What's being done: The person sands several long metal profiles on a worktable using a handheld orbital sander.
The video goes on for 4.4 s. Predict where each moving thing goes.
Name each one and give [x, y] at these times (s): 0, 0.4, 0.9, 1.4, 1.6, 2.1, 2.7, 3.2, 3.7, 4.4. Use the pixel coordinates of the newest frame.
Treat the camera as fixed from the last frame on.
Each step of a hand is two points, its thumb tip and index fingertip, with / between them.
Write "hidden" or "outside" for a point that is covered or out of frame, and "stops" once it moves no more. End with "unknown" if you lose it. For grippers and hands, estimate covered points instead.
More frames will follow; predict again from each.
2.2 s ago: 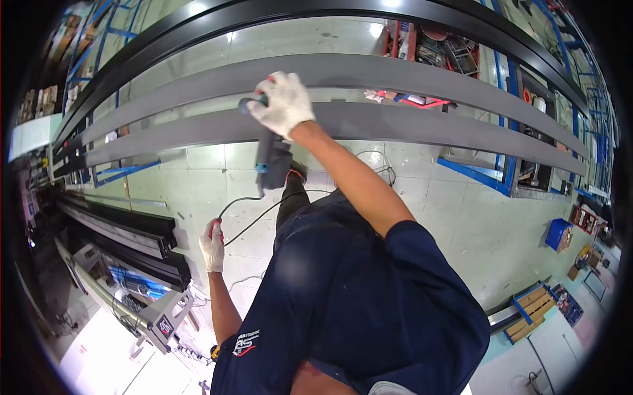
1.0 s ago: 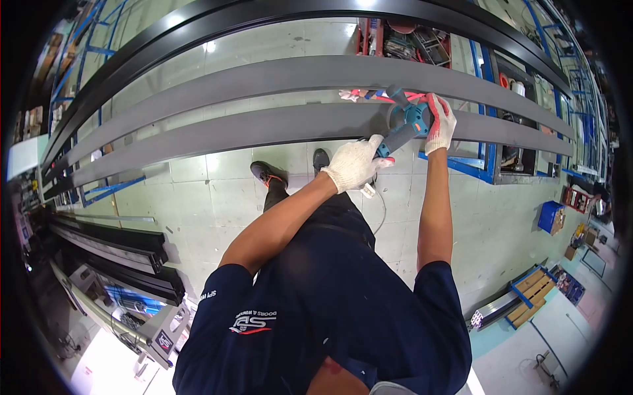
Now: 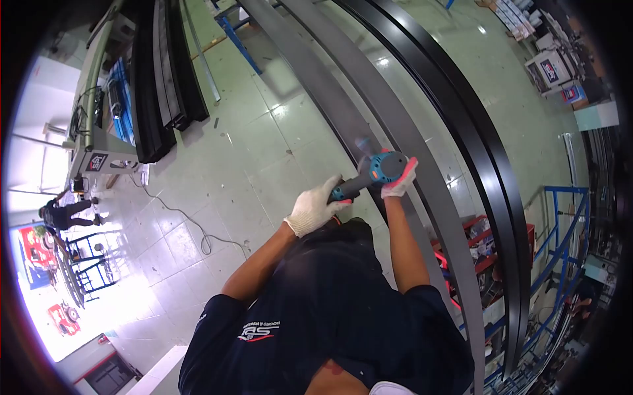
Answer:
teal and grey corded orbital sander: [377, 171] [336, 112] [378, 187] [383, 210] [379, 195] [303, 150] [297, 110] [274, 94] [303, 64] [327, 117]
left hand: [347, 204]/[338, 176] [330, 153]/[316, 125] [361, 222]/[354, 203] [376, 239]/[364, 221] [373, 221]/[359, 204] [362, 99]/[344, 82] [342, 58]/[332, 50] [310, 38]/[300, 33] [306, 73]/[293, 72] [328, 135]/[319, 119]
right hand: [418, 159]/[394, 151] [369, 87]/[352, 88] [411, 169]/[404, 165] [393, 175]/[400, 182] [387, 158]/[398, 168] [357, 94]/[363, 99] [334, 59]/[340, 60] [304, 36]/[312, 40] [300, 41]/[311, 46] [330, 86]/[347, 94]

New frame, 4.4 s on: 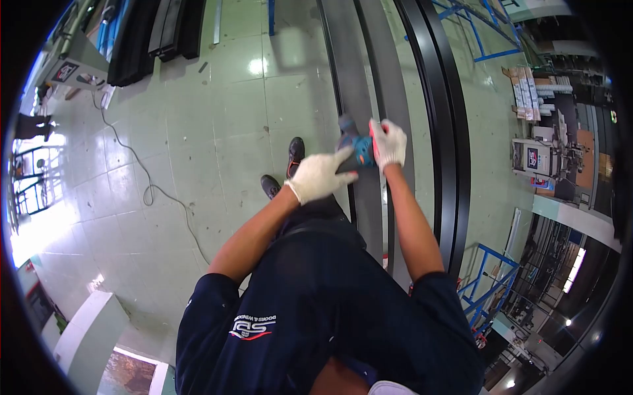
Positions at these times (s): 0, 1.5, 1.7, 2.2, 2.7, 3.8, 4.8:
teal and grey corded orbital sander: [356, 151] [351, 126] [365, 176] [348, 90] [357, 138] [349, 124] [337, 48]
left hand: [356, 177]/[348, 150] [339, 153]/[333, 130] [353, 200]/[350, 174] [334, 113]/[326, 97] [338, 161]/[335, 144] [321, 142]/[318, 127] [310, 49]/[304, 44]
right hand: [372, 120]/[380, 133] [364, 94]/[369, 109] [382, 148]/[387, 160] [363, 57]/[372, 64] [377, 106]/[388, 118] [362, 91]/[371, 103] [350, 14]/[356, 23]

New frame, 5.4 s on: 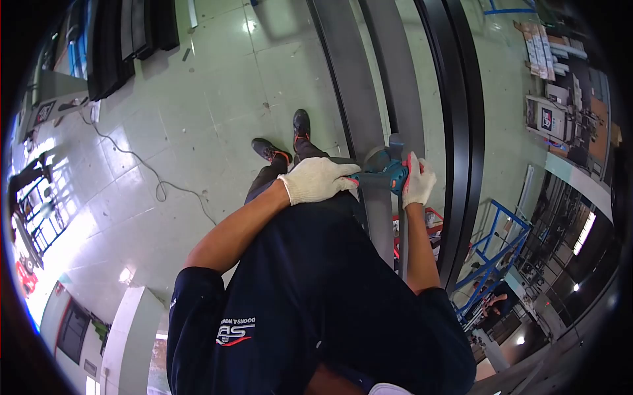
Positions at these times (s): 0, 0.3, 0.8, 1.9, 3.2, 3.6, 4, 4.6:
teal and grey corded orbital sander: [386, 174] [378, 115] outside outside outside outside [339, 28] outside
left hand: [356, 184]/[355, 170] [344, 124]/[341, 109] outside outside outside outside [295, 43]/[312, 21] outside
right hand: [414, 153]/[410, 165] [406, 88]/[405, 101] outside outside outside outside [369, 11]/[376, 28] outside

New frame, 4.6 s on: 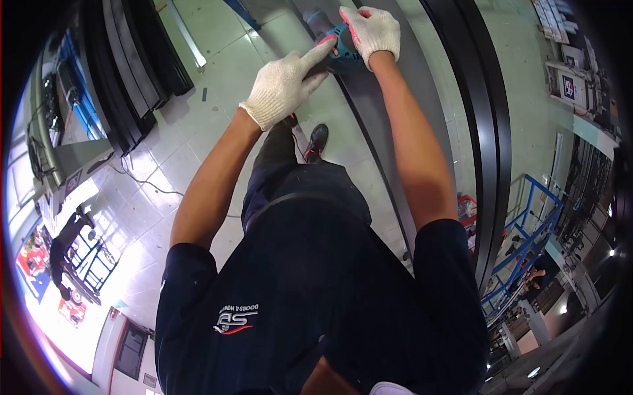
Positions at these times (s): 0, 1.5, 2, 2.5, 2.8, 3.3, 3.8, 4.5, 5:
teal and grey corded orbital sander: [336, 49] outside [378, 96] outside [325, 20] [392, 134] outside outside [365, 64]
left hand: [318, 79]/[329, 43] outside [355, 127]/[382, 106] outside [324, 39]/outside [374, 140]/[412, 124] outside outside [348, 71]/[378, 51]
right hand: [347, 14]/[356, 33] outside [408, 79]/[408, 98] outside outside/[343, 5] [405, 140]/[406, 135] outside [394, 128]/[394, 133] [419, 197]/[427, 206]

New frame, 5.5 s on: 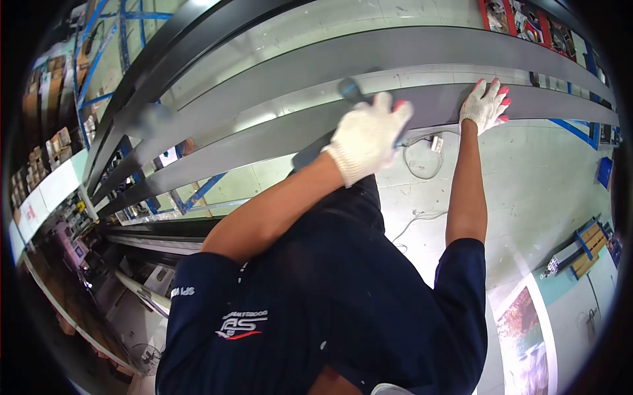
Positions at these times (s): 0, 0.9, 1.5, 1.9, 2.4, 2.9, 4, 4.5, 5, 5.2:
teal and grey corded orbital sander: [358, 111] [160, 170] [165, 128] [200, 106] [314, 41] [309, 49] [295, 62] [468, 13] [519, 32] [505, 16]
left hand: [389, 148]/[398, 111] [156, 163]/[141, 159] [165, 123]/[149, 116] [204, 106]/[182, 94] [323, 48]/[300, 22] [313, 56]/[294, 30] [304, 59]/[272, 41] [511, 45]/[500, 22] [550, 61]/[546, 36] [537, 51]/[531, 30]

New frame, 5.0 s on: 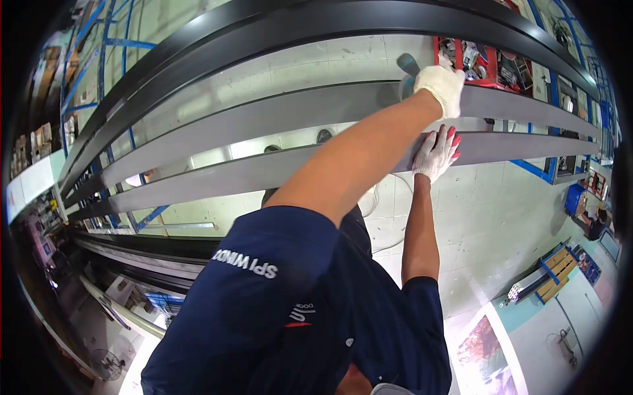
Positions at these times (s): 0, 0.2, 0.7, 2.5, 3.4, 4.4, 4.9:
teal and grey corded orbital sander: [411, 79] [383, 66] [278, 123] [517, 120] [214, 144] [110, 187] [103, 188]
left hand: [449, 105]/[451, 76] [422, 98]/[422, 74] [297, 105]/[283, 74] [537, 120]/[537, 99] [220, 117]/[202, 99] [101, 175]/[97, 178] [95, 174]/[91, 175]
right hand: [433, 133]/[445, 125] [433, 133]/[445, 126] [434, 132]/[445, 125] [513, 154]/[504, 157] [401, 129]/[420, 121] [327, 123]/[353, 122] [177, 127]/[187, 122]

